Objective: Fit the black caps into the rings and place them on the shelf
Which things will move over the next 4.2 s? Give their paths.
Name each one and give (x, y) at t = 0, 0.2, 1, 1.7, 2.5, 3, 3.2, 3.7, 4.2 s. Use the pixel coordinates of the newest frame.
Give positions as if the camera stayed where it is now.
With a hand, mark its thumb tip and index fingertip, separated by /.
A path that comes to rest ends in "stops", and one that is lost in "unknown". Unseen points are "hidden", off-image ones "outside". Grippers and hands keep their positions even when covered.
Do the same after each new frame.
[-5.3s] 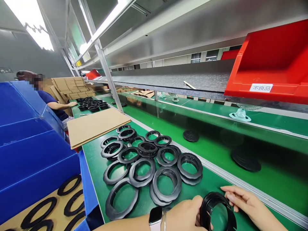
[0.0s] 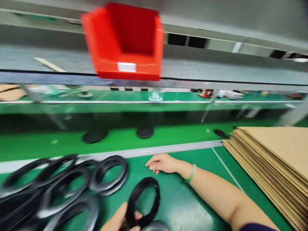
black plastic ring: hidden hidden (142, 194) (137, 189) (134, 189) (134, 191) (134, 191) (135, 191) (136, 189)
round black cap: (220, 133) (220, 133) (200, 132) (155, 154) (135, 188) (135, 190) (135, 190) (135, 191) (137, 188)
right hand: (149, 169)/(146, 167) (163, 146)/(161, 143) (203, 132)/(202, 131) (153, 154)/(152, 154) (137, 192)/(135, 193) (136, 194)/(136, 194) (135, 194)/(136, 193) (137, 194)/(130, 185) (141, 176)/(139, 167)

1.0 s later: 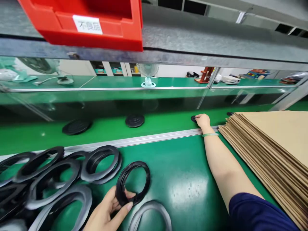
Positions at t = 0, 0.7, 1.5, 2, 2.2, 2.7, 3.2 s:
black plastic ring: (133, 184) (128, 179) (125, 179) (125, 181) (125, 181) (125, 181) (127, 179)
round black cap: (194, 119) (144, 145) (124, 180) (124, 181) (125, 181) (126, 181) (127, 179)
left hand: (133, 199)/(131, 194) (127, 195)/(122, 187) (126, 197)/(121, 181) (128, 197)/(122, 184) unknown
right hand: (198, 118)/(197, 117) (143, 144)/(143, 144) (128, 182)/(126, 183) (127, 184)/(128, 183) (126, 184)/(128, 182) (129, 183)/(121, 176) (133, 166)/(130, 157)

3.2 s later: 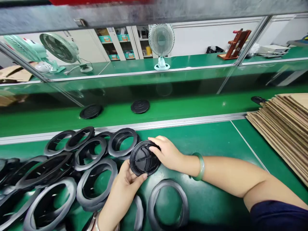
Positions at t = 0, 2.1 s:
black plastic ring: (145, 158) (175, 105)
round black cap: (145, 158) (168, 107)
black plastic ring: (168, 205) (151, 172)
left hand: (147, 172)/(140, 161) (137, 167)/(144, 164)
right hand: (150, 148)/(147, 140) (173, 115)/(170, 113)

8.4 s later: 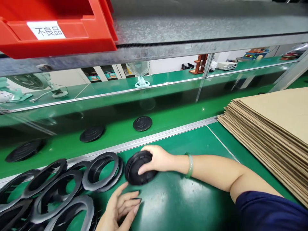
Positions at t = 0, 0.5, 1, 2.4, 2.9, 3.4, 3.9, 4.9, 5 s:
black plastic ring: (141, 167) (165, 118) stops
round black cap: (141, 167) (164, 117) stops
black plastic ring: hidden hidden (142, 198) (151, 202) (142, 180) (142, 183) (143, 188) (135, 201) (136, 200)
right hand: (137, 174)/(139, 156) (162, 129)/(164, 120) (163, 131)/(163, 124) (150, 193)/(141, 188) (144, 172)/(145, 166) (149, 172)/(143, 167) (153, 164)/(147, 156) (155, 163)/(152, 157) (155, 162)/(153, 157)

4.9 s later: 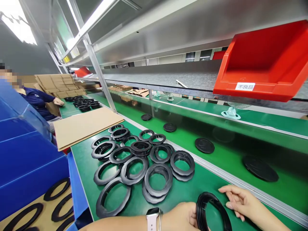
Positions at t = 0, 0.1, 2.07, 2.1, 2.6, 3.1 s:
right hand: (224, 202)/(219, 192) (224, 201)/(219, 192) (224, 195)/(218, 191) stops

